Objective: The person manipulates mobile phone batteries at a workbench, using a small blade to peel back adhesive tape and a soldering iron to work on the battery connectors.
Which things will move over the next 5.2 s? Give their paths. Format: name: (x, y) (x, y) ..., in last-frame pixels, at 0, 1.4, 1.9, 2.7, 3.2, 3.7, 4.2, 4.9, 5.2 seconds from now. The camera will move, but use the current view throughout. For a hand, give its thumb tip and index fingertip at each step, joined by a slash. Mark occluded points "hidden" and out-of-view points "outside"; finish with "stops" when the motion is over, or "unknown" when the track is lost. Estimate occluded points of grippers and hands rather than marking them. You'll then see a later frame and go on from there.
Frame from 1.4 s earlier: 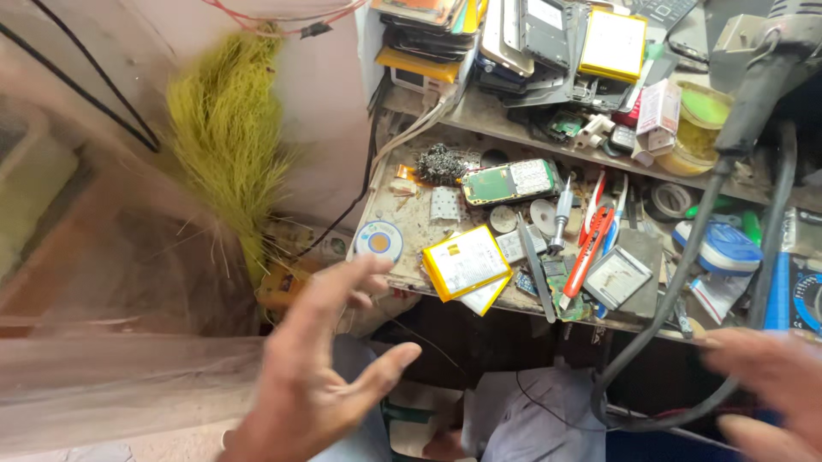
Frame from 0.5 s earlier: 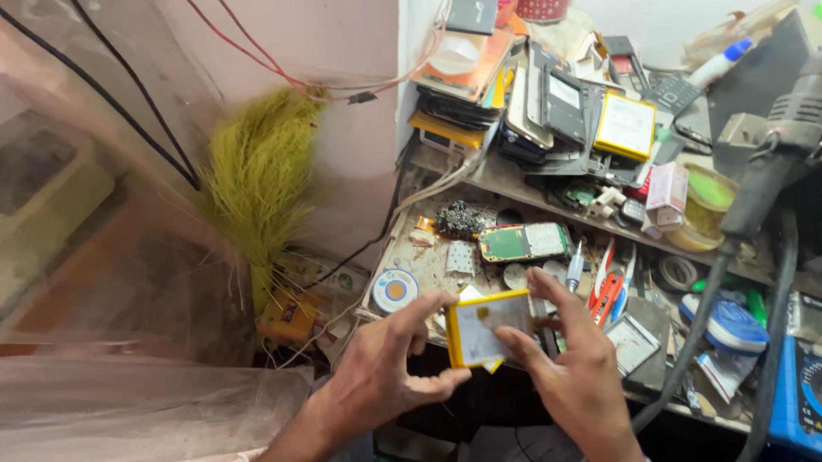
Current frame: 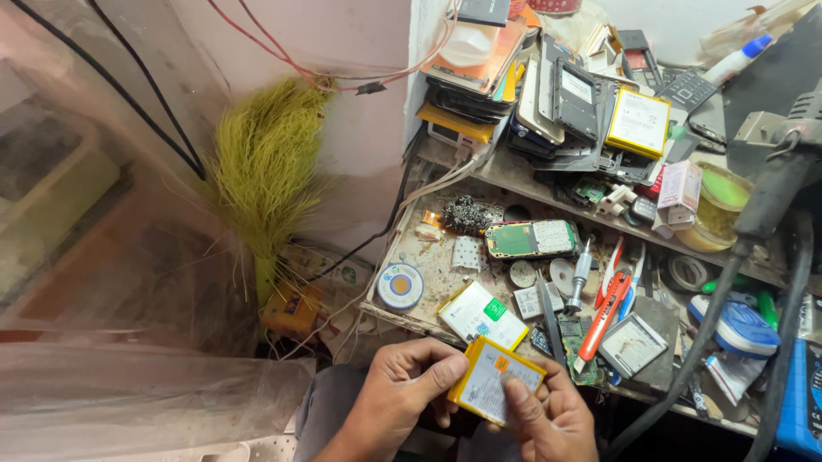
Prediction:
yellow-edged phone battery with orange sticker: (496, 382) (472, 423) (501, 386) (469, 390) (465, 408) (471, 413) (472, 416) (474, 422) (477, 428)
left hand: (457, 361)/(468, 370) (448, 386)/(458, 395) (464, 390)/(472, 370) (450, 371)/(451, 364) (454, 376)/(453, 374) (462, 385)/(460, 380) (461, 388)/(459, 382) (460, 395)/(459, 387) (464, 397)/(460, 390)
right hand: (519, 387)/(520, 360) (488, 419)/(488, 395) (519, 382)/(510, 362) (495, 404)/(491, 387) (492, 394)/(484, 400) (481, 388)/(472, 393) (478, 389)/(469, 394) (476, 387)/(467, 400) (475, 385)/(466, 403)

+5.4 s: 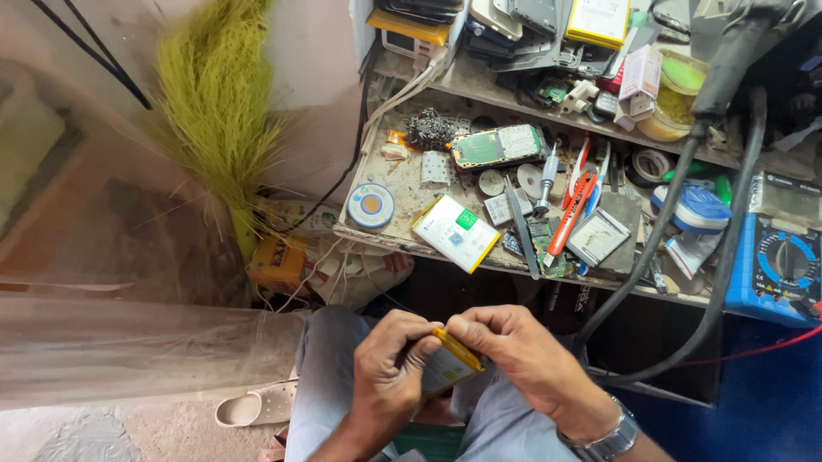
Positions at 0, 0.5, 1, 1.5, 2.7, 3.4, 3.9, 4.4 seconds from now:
yellow-edged phone battery with orange sticker: (448, 361) (441, 366) (449, 369) (462, 380) (480, 410) (466, 404) stops
left hand: (437, 337)/(432, 329) (436, 336)/(431, 339) (443, 338)/(442, 347) (442, 352)/(443, 346) (436, 373)/(439, 360) (441, 373)/(448, 377) (433, 390)/(438, 381) (435, 389)/(429, 383)
right hand: (457, 322)/(447, 341) (475, 342)/(465, 337) (474, 345)/(464, 335) (469, 346)/(460, 338) (470, 378)/(482, 358) (460, 381)/(477, 365) (462, 376)/(481, 360) (456, 376)/(474, 363)

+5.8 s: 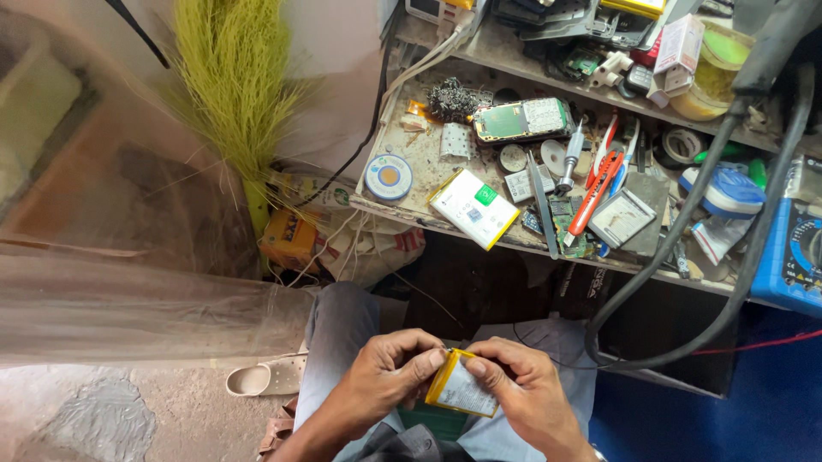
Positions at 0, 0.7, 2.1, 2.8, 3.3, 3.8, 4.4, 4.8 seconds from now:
yellow-edged phone battery with orange sticker: (464, 385) (460, 391) (457, 377) (442, 382) (448, 398) (458, 392) (446, 393) (439, 391)
left hand: (441, 355)/(449, 364) (436, 361)/(445, 364) (434, 373)/(427, 368) (431, 368)/(437, 377) (429, 375)/(437, 371) (426, 389)/(431, 376) (420, 380)/(427, 374) (428, 387)/(428, 367)
right hand: (472, 365)/(466, 361) (469, 370)/(460, 365) (453, 378)/(460, 366) (455, 385)/(455, 376) (466, 377)/(455, 372) (477, 375)/(466, 366) (469, 384)/(461, 373) (467, 382)/(461, 360)

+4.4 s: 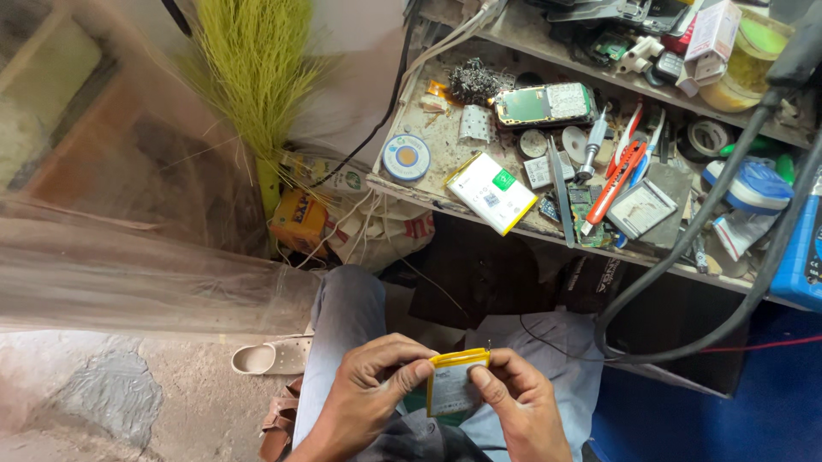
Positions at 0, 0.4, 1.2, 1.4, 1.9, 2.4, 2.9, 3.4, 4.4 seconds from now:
yellow-edged phone battery with orange sticker: (456, 382) (449, 379) (429, 382) (411, 347) (443, 303) (444, 267) (444, 245) (443, 248) (446, 253)
orange-red utility knife: (614, 185) (614, 185) (614, 185) (614, 185) (634, 173) (721, 151) (645, 207) (570, 209) (525, 228)
left hand: (431, 367)/(438, 361) (439, 375)/(439, 355) (429, 348)/(434, 338) (411, 323)/(423, 307) (449, 285)/(454, 271) (447, 246)/(445, 238) (456, 224)/(462, 216) (458, 228)/(463, 220) (462, 232)/(468, 223)
right hand: (479, 375)/(471, 364) (479, 371)/(473, 349) (491, 322)/(486, 322) (593, 230)/(601, 221) (614, 199)/(654, 168) (719, 184)/(707, 160) (621, 222)/(614, 178) (564, 237)/(584, 188) (524, 245)/(511, 208)

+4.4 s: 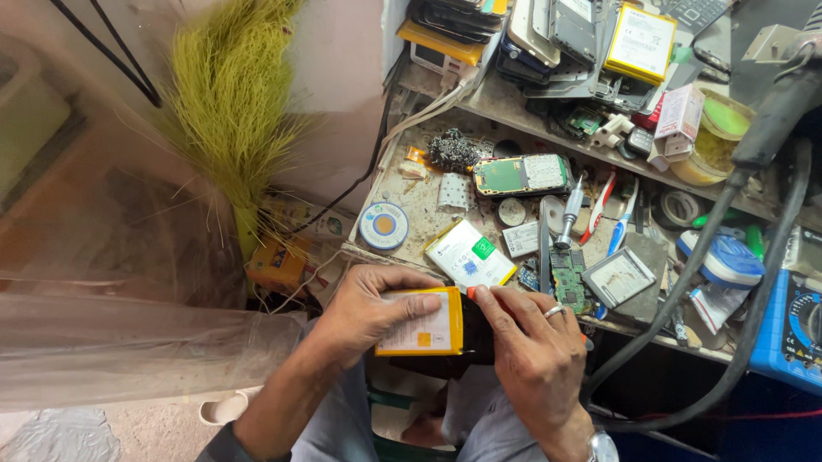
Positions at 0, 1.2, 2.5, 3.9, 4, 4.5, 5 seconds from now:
yellow-edged phone battery with orange sticker: (419, 322) (416, 321) (413, 351) (415, 364) (415, 366) (409, 347) (412, 341)
orange-red utility knife: (495, 303) (499, 310) (484, 343) (498, 340) (496, 341) (500, 356) (500, 353)
left hand: (435, 303)/(441, 290) (433, 301)/(439, 289) (421, 330)/(427, 316) (435, 349)/(439, 338) (436, 349)/(440, 338) (425, 330)/(430, 316) (426, 326)/(430, 313)
right hand: (495, 318)/(481, 283) (493, 320)/(480, 291) (449, 331)/(444, 340) (461, 343)/(459, 350) (461, 342)/(459, 347) (455, 360)/(447, 360) (455, 362)/(450, 357)

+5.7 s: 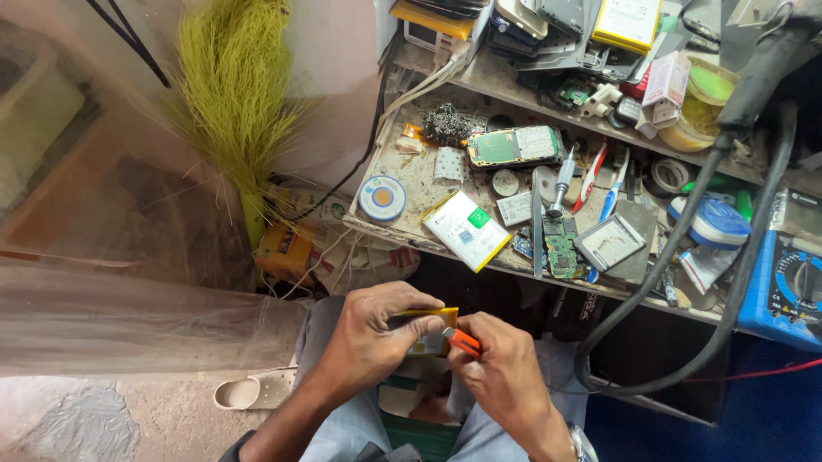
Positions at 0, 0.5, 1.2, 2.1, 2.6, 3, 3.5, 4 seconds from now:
yellow-edged phone battery with orange sticker: (426, 331) (421, 336) (420, 345) (422, 350) (445, 383) (445, 391) (455, 404) (455, 409)
orange-red utility knife: (466, 343) (455, 352) (458, 352) (534, 345) (507, 372) (508, 383) (504, 389) (506, 392)
left hand: (437, 322)/(437, 306) (434, 327)/(432, 311) (431, 334)/(429, 318) (408, 334)/(404, 324) (432, 358)/(436, 343) (446, 363)/(448, 370) (437, 391)/(442, 374) (433, 392)/(437, 375)
right hand: (456, 345)/(457, 329) (451, 359)/(456, 343) (456, 368)/(461, 352) (491, 350)/(488, 329) (467, 370)/(457, 361) (465, 379)/(461, 369) (463, 384)/(462, 374) (463, 388)/(464, 377)

